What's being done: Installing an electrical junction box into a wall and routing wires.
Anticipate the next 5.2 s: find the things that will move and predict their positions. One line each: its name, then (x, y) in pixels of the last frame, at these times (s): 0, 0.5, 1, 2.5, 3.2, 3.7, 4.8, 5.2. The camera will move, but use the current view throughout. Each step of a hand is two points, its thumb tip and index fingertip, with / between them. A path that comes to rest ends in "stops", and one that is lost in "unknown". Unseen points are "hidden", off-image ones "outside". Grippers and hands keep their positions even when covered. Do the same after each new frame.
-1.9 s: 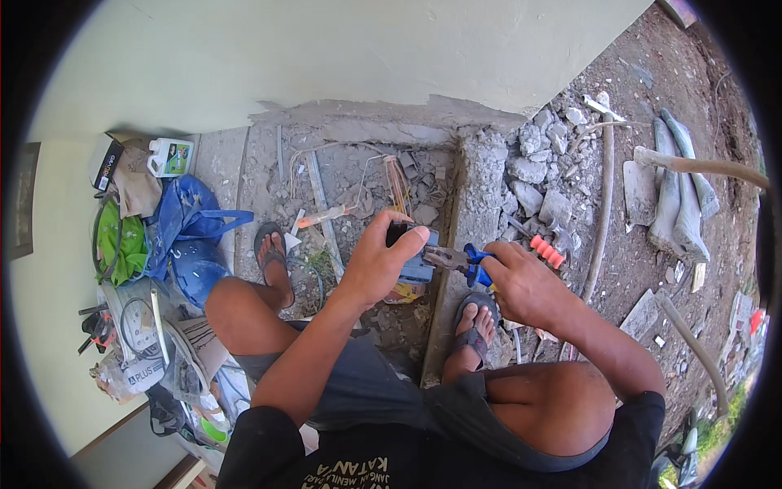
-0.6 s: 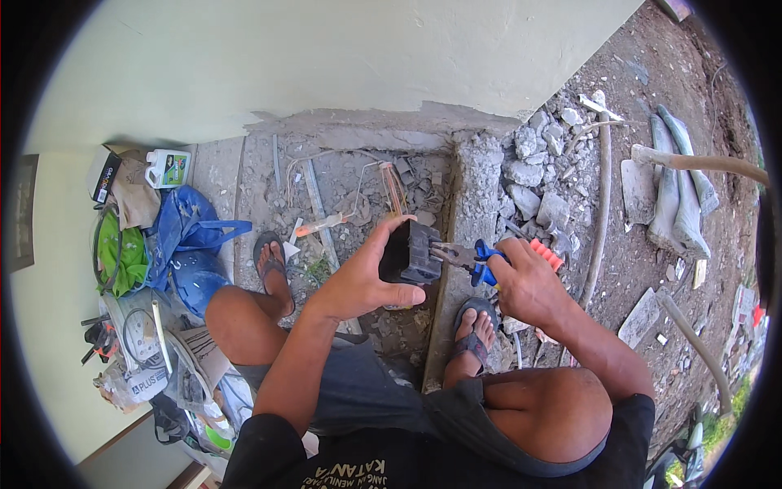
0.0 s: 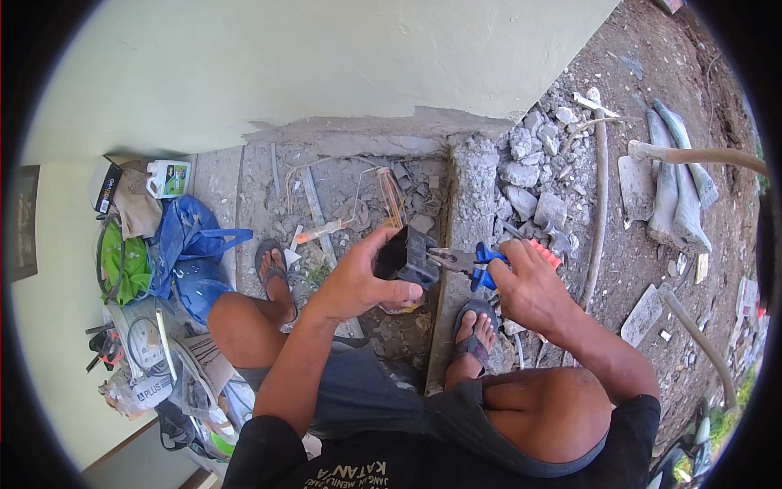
black plastic junction box: (408, 258) (410, 263) (414, 264) (417, 270) (420, 266) (421, 276) (422, 268) (426, 268)
blue-handled pliers: (470, 263) (473, 269) (475, 278) (477, 282) (479, 273) (481, 281) (482, 275) (481, 271)
left hand: (420, 297)/(415, 241) (422, 303)/(414, 236) (423, 306)/(417, 232) (425, 313)/(423, 237) (426, 308)/(424, 240) (425, 319)/(429, 242) (432, 310)/(428, 238) (430, 308)/(429, 248)
right hand: (508, 291)/(494, 271) (511, 291)/(502, 274) (506, 307)/(492, 283) (507, 314)/(496, 295) (511, 298)/(502, 276) (514, 299)/(504, 281) (516, 291)/(510, 279) (520, 290)/(512, 275)

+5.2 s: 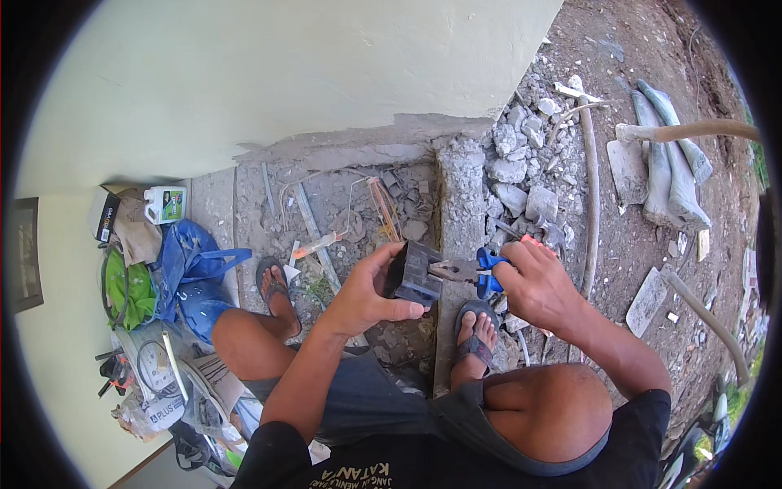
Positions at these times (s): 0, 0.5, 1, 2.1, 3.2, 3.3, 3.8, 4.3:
black plastic junction box: (415, 274) (411, 280) (432, 294) (414, 270) (417, 274) stops
blue-handled pliers: (473, 271) (481, 277) (503, 284) (480, 272) (484, 274) stops
left hand: (422, 313)/(418, 253) (429, 319)/(410, 239) (434, 326)/(424, 248) (435, 312)/(414, 234) stops

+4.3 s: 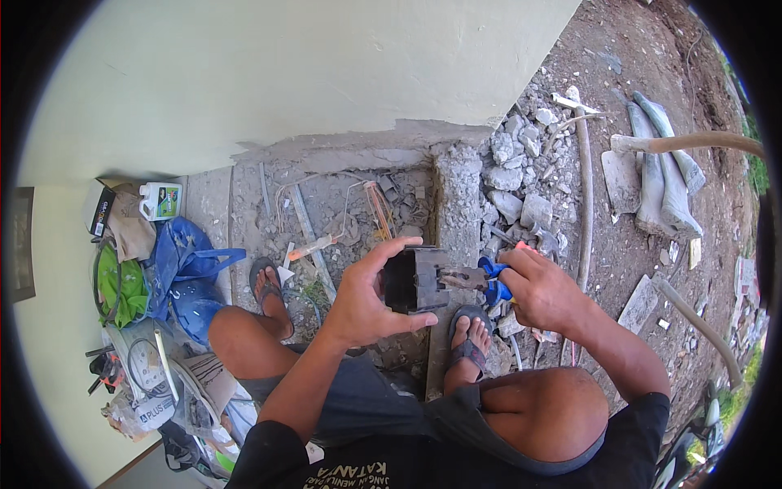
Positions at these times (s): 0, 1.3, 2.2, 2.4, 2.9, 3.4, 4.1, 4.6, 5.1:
black plastic junction box: (415, 279) (420, 275) (423, 273) (418, 270) (421, 276) (426, 270) (421, 273) (423, 277) (432, 277)
blue-handled pliers: (481, 280) (481, 272) (485, 268) (486, 263) (488, 275) (488, 264) (483, 270) (488, 273) (493, 268)
left hand: (435, 316)/(417, 241) (439, 312)/(419, 243) (441, 316)/(422, 243) (436, 313)/(417, 238) (438, 319)/(418, 237) (445, 310)/(425, 251) (440, 310)/(421, 248) (433, 320)/(421, 247) (446, 297)/(437, 268)
right hand: (516, 291)/(509, 280) (520, 285)/(515, 275) (527, 280)/(519, 271) (531, 282)/(520, 269) (529, 289)/(515, 272) (532, 278)/(528, 267) (523, 285)/(519, 274) (532, 285)/(523, 272) (525, 284)/(525, 276)

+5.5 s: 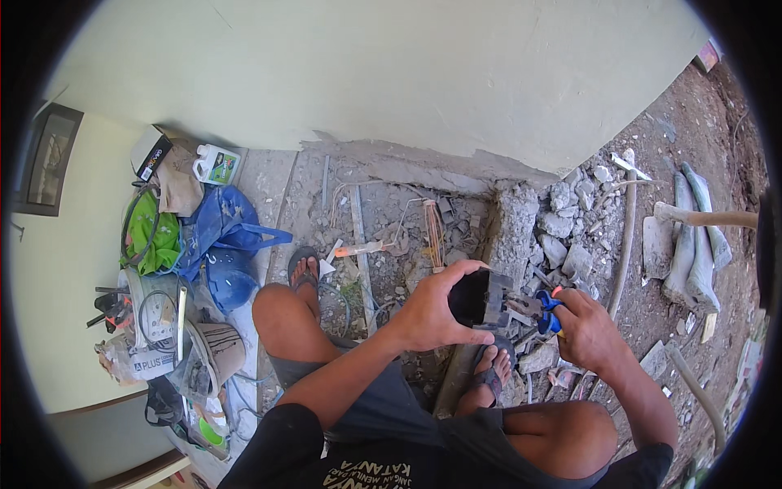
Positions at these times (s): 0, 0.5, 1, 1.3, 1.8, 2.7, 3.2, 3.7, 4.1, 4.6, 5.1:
left hand: (490, 339)/(484, 269) (484, 335)/(483, 270) (492, 325)/(483, 281) (487, 335)/(485, 266) (483, 334)/(486, 262) (488, 332)/(482, 279) (488, 332)/(482, 285) (491, 329)/(486, 289) (491, 335)/(487, 288) (492, 332)/(490, 290) (482, 351)/(491, 273)

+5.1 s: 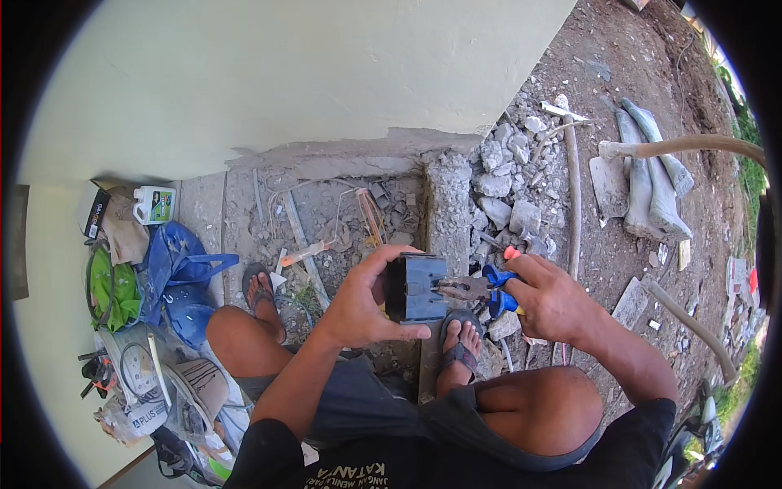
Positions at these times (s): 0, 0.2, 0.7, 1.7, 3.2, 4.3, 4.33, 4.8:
left hand: (427, 335)/(418, 253) (432, 326)/(429, 273) (425, 325)/(433, 283) (427, 322)/(416, 249) (435, 341)/(423, 259) (438, 339)/(425, 260) (436, 338)/(424, 259) (446, 332)/(427, 264)
right hand: (522, 305)/(515, 292) (529, 297)/(522, 284) (528, 296)/(522, 286) (523, 307)/(514, 295) (524, 304)/(519, 293) (527, 301)/(526, 288) (527, 301)/(525, 288) (524, 290)/(526, 280)

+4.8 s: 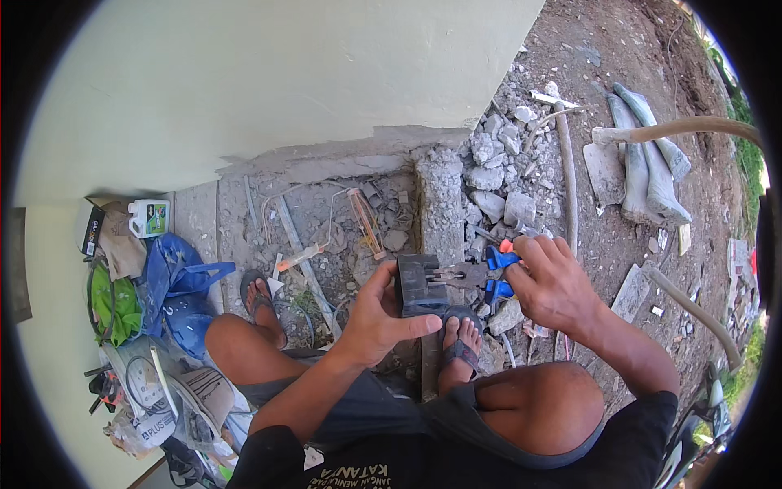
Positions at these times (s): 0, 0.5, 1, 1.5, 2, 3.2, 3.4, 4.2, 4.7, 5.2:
black plastic junction box: (420, 285) (413, 296) (413, 292) (420, 286) (412, 295) (410, 302) (415, 294) (416, 285) (414, 288) (411, 299)
blue-handled pliers: (479, 275) (480, 289) (481, 284) (478, 277) (481, 286) (478, 294) (480, 286) (475, 279) (474, 281) (478, 292)
left hand: (439, 333)/(419, 263) (429, 339)/(416, 261) (429, 339)/(413, 258) (440, 337)/(420, 262) (430, 335)/(413, 257) (421, 337)/(411, 260) (434, 345)/(418, 261) (431, 326)/(416, 265) (434, 334)/(412, 258) (425, 330)/(415, 262)

